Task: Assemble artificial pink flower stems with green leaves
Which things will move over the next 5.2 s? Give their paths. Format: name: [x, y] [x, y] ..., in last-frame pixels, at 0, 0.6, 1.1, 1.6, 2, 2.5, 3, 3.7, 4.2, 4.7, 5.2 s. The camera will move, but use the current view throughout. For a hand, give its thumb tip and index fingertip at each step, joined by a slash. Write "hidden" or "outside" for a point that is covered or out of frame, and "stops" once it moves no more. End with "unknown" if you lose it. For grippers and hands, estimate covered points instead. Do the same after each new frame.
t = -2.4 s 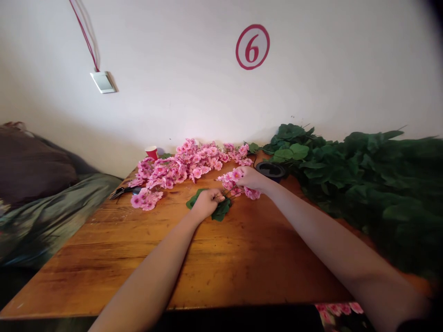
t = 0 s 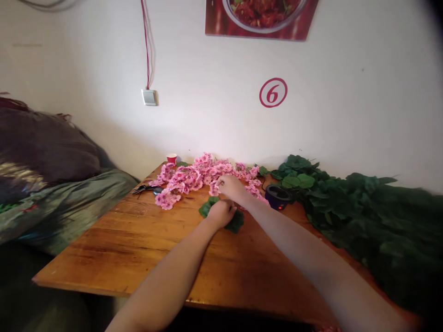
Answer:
pink artificial blossom sprig: [217, 187] [246, 196] [252, 199] [254, 200] [251, 205] [255, 217] [258, 216] [255, 208] stops
left hand: [236, 208]/[234, 212] [242, 205]/[243, 202] unknown
right hand: [223, 187]/[219, 188] [254, 203]/[258, 201] [257, 202]/[259, 202] [256, 203]/[254, 203] [264, 197]/[259, 201] [257, 200]/[253, 205] [265, 199]/[255, 202] [264, 203]/[256, 207] [259, 204]/[255, 210] unknown

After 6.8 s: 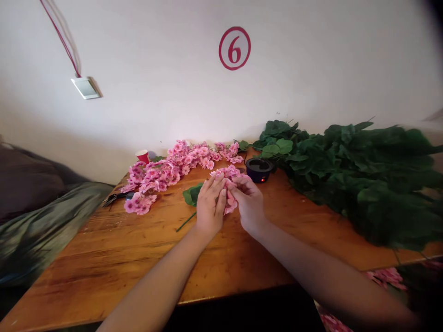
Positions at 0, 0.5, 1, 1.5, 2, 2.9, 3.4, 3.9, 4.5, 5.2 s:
left hand: [224, 192]/[228, 179] [218, 190]/[224, 178] [218, 188]/[223, 176] [220, 190]/[227, 179] [223, 193]/[230, 181] [214, 189]/[223, 181] [226, 196]/[231, 193] [233, 200]/[224, 198] [235, 203]/[227, 196] [233, 203]/[229, 195]
right hand: [229, 186]/[233, 183] [222, 193]/[223, 185] unknown

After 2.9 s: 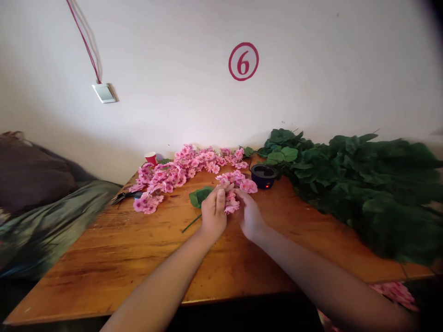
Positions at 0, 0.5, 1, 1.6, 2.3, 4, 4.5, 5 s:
left hand: [222, 191]/[230, 185] [234, 199]/[238, 196] [240, 203]/[231, 200] [242, 206]/[234, 199] [239, 205]/[236, 198] [234, 196]/[237, 198] [235, 198]/[234, 203] [234, 198]/[232, 205]

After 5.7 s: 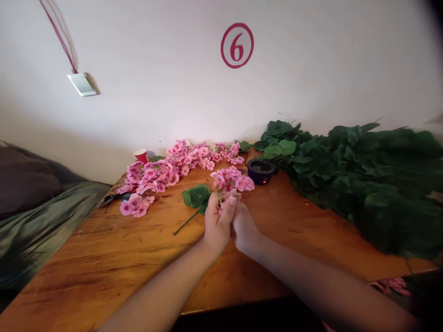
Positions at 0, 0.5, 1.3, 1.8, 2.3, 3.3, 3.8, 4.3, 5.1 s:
pink artificial blossom sprig: [228, 199] [225, 201] [230, 204] [250, 182] [249, 181] [265, 159] [262, 157] [218, 182] [206, 196]
left hand: [232, 200]/[232, 197] [226, 200]/[227, 207] [226, 209]/[236, 200] [207, 179]/[210, 185] [226, 203]/[223, 204] [216, 202]/[216, 206] [218, 203]/[215, 207] [217, 195]/[205, 177] [205, 188]/[205, 189]
right hand: [227, 194]/[221, 203] [227, 198]/[217, 202] [234, 191]/[223, 213] [264, 163]/[255, 181] [261, 163]/[254, 183] [260, 144]/[266, 152] [254, 143]/[261, 155] [207, 165]/[218, 176] [193, 191]/[204, 196]

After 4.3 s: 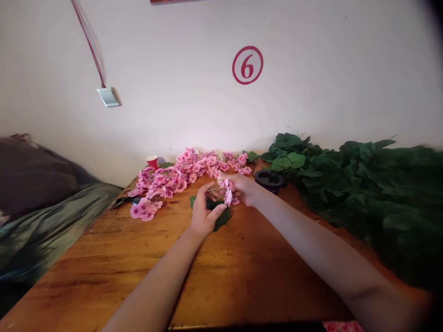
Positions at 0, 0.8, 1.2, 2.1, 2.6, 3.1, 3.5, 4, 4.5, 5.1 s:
pink artificial blossom sprig: [226, 191] [214, 204] [216, 200] [212, 201] [224, 187] [254, 171] [268, 163] [268, 170] [268, 170] [270, 165]
left hand: [225, 204]/[214, 185] [214, 197]/[214, 197] [212, 195]/[211, 198] [213, 198]/[213, 202] [203, 199]/[207, 189] [234, 213]/[230, 213] [231, 215]/[228, 216] [229, 214]/[226, 215] [230, 211]/[228, 211] [227, 206]/[224, 210]
right hand: [216, 174]/[226, 185] [202, 198]/[212, 204] [220, 182]/[216, 200] [215, 188]/[209, 207] [228, 170]/[226, 191] unknown

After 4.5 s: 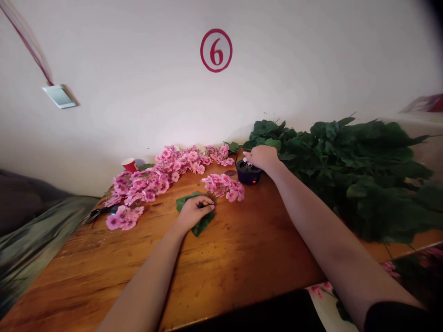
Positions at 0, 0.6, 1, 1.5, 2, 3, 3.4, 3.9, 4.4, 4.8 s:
pink artificial blossom sprig: [248, 160] [248, 155] [246, 158] [243, 161] [238, 171] [229, 194] stops

